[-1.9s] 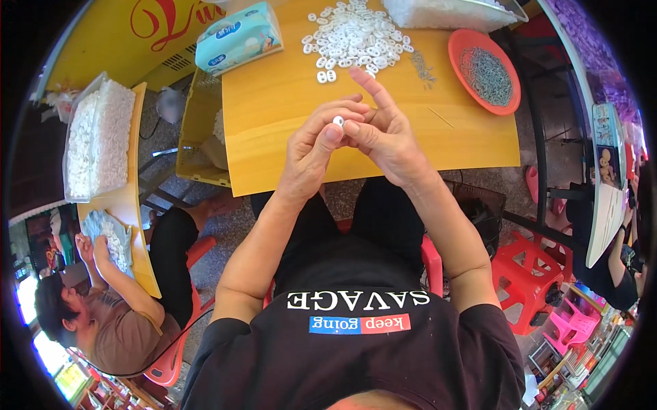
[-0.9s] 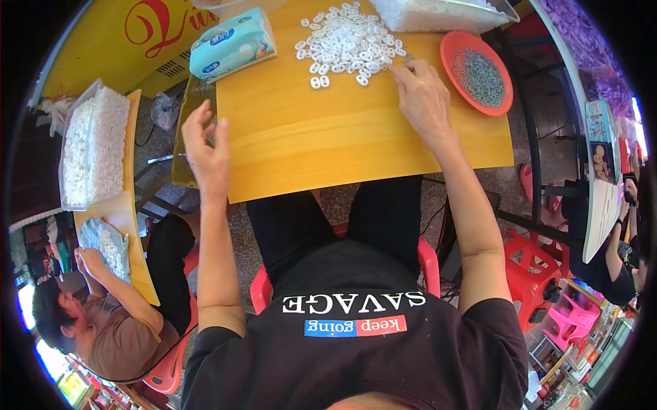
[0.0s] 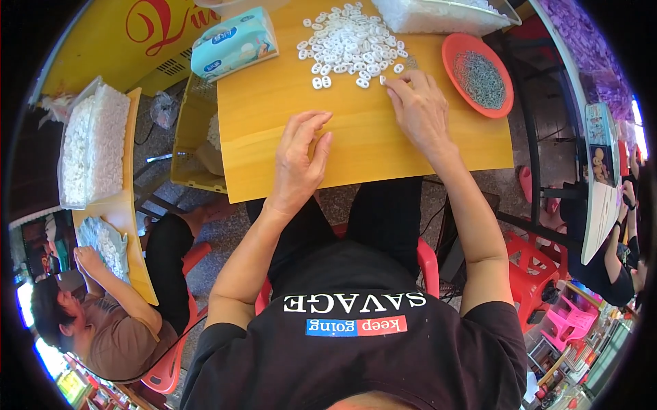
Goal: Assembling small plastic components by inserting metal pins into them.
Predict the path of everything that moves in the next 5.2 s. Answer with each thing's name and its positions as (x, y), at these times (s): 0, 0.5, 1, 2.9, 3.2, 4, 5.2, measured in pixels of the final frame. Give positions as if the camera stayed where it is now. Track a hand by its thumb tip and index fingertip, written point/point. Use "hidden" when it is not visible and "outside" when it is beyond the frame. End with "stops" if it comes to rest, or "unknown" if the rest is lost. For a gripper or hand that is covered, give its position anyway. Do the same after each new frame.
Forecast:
white oval plastic piece: (383, 80) (382, 86) (365, 113) (357, 108) (349, 101) (360, 95) (361, 96)
left hand: (329, 135)/(329, 116) (340, 132)/(342, 116) (360, 124)/(365, 105) (356, 112)/(355, 109) (347, 104)/(349, 101) (358, 100)/(358, 99) (361, 101)/(359, 101)
right hand: (395, 91)/(393, 83) (386, 90)/(390, 86) (371, 105)/(368, 96) (394, 81)/(398, 82) (395, 85)/(393, 76) (379, 92)/(370, 94) (371, 94)/(368, 98)

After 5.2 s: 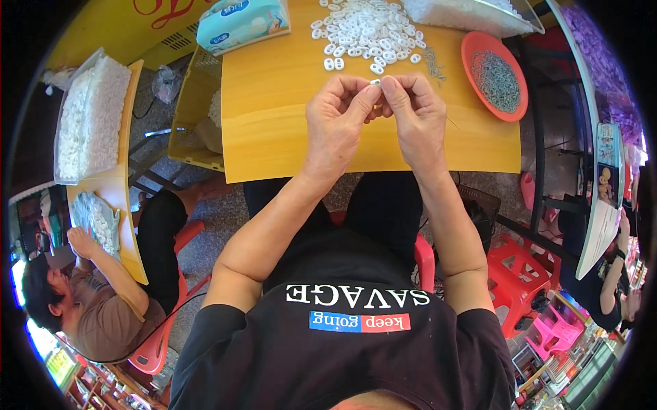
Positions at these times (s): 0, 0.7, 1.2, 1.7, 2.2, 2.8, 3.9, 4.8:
white oval plastic piece: (376, 82) (372, 88) (376, 92) (370, 94) (365, 93) (363, 84) (365, 82) (373, 91)
white oval plastic piece: (416, 58) (416, 58) (416, 58) (416, 58) (402, 73) (388, 78) (380, 78) (377, 89)
left hand: (375, 88)/(373, 87) (372, 92)/(371, 93) (374, 95)/(375, 100) (370, 98)/(369, 100) (364, 95)/(364, 98) (361, 88)/(361, 90) (365, 85)/(365, 87) (371, 96)/(370, 95)
right hand: (386, 81)/(383, 85) (380, 87)/(387, 94) (387, 92)/(394, 94) (382, 93)/(384, 96) (406, 76)/(411, 74) (398, 81)/(394, 76) (391, 82)/(391, 79) (388, 93)/(385, 78)

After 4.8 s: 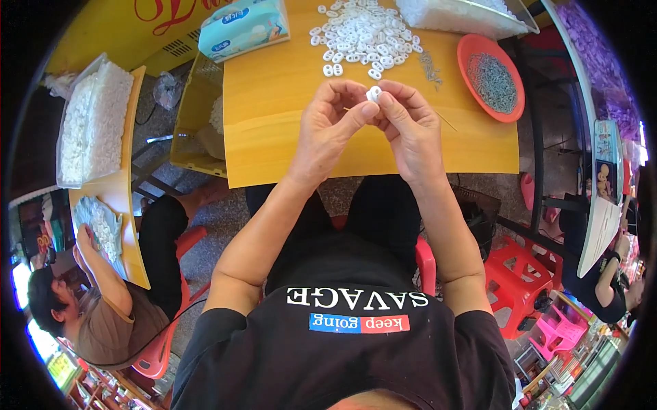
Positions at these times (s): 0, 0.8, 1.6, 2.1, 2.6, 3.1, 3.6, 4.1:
white oval plastic piece: (372, 95) (280, 95) hidden hidden hidden hidden hidden hidden
white oval plastic piece: (375, 93) (282, 94) hidden hidden hidden hidden hidden hidden
left hand: (369, 100)/(369, 100) (289, 101)/(295, 90) (265, 99)/(256, 80) (330, 106)/(330, 90) (334, 98)/(334, 86) (379, 108)/(379, 107) stops
right hand: (386, 96)/(383, 83) (359, 99)/(357, 84) (371, 61)/(372, 53) (361, 66)/(365, 64) (356, 70)/(363, 71) (392, 109)/(399, 107) (441, 98)/(442, 92) (438, 98)/(442, 97)

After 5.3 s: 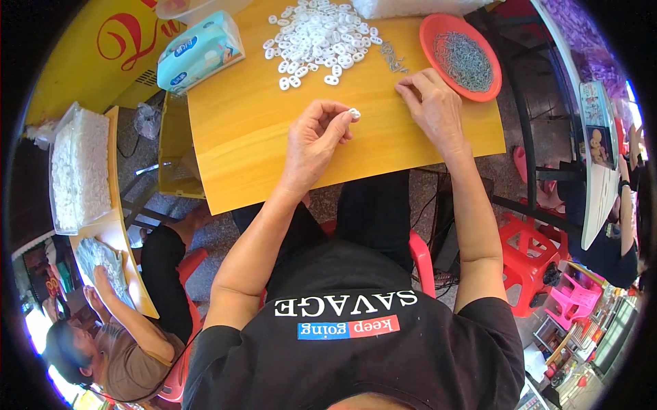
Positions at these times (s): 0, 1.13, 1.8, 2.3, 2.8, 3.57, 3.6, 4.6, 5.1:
small metal pin: hidden hidden hidden hidden hidden (375, 89) (375, 90) (351, 108) (353, 105)
right hand: (404, 87)/(408, 84) (411, 84)/(411, 78) (409, 88)/(413, 86) (403, 89)/(407, 86) (411, 68)/(408, 64) (386, 89)/(371, 78) (385, 90)/(371, 80) (358, 104)/(352, 101) (361, 100)/(355, 98)

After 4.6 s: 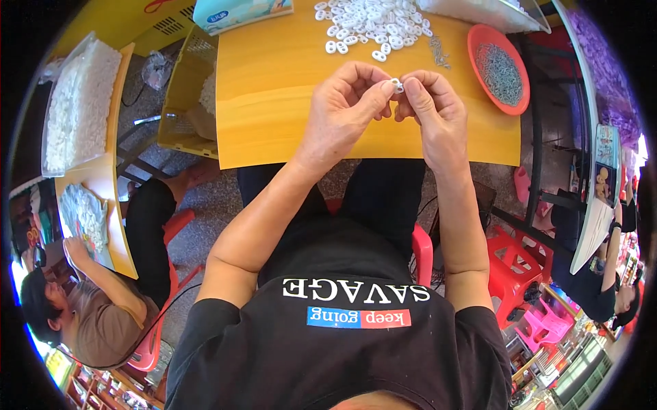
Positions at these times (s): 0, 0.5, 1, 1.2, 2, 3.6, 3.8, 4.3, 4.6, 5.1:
white oval plastic piece: (395, 85) (398, 84) (395, 80) (391, 78) (392, 82) (374, 87) (374, 89) (355, 77) (354, 74) (365, 66)
small metal pin: (401, 86) (404, 84) (402, 84) (401, 84) (398, 84) (380, 89) (374, 84) (364, 77) (362, 75) (372, 67)
left hand: (390, 85)/(389, 83) (392, 84)/(392, 82) (395, 82)/(393, 79) (390, 77)/(387, 79) (391, 85)/(389, 85) (374, 89)/(373, 91) (375, 92)/(374, 93) (354, 79)/(355, 78) (353, 77)/(355, 77) (363, 70)/(364, 67)
right hand: (411, 83)/(403, 80) (415, 81)/(406, 78) (408, 80)/(403, 80) (402, 78)/(398, 77) (402, 84)/(411, 86) (387, 89)/(394, 88) (384, 90)/(390, 93) (385, 60)/(387, 54) (382, 63)/(380, 55) (397, 69)/(390, 61)

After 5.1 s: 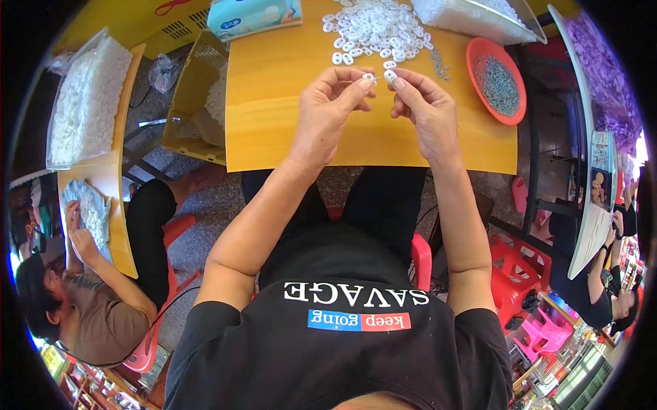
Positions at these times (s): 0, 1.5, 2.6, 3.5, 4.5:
white oval plastic piece: (369, 78) (377, 86) (322, 86) hidden hidden
white oval plastic piece: (390, 76) (384, 84) (323, 85) hidden hidden
white oval plastic piece: (390, 65) (390, 65) (390, 65) hidden (353, 68)
left hand: (367, 82)/(368, 79) (378, 89)/(377, 90) (317, 87)/(329, 77) (350, 102)/(354, 87) (338, 92)/(343, 83)
right hand: (399, 81)/(392, 74) (390, 87)/(387, 76) (351, 97)/(350, 68) (374, 59)/(375, 54) (363, 73)/(368, 74)

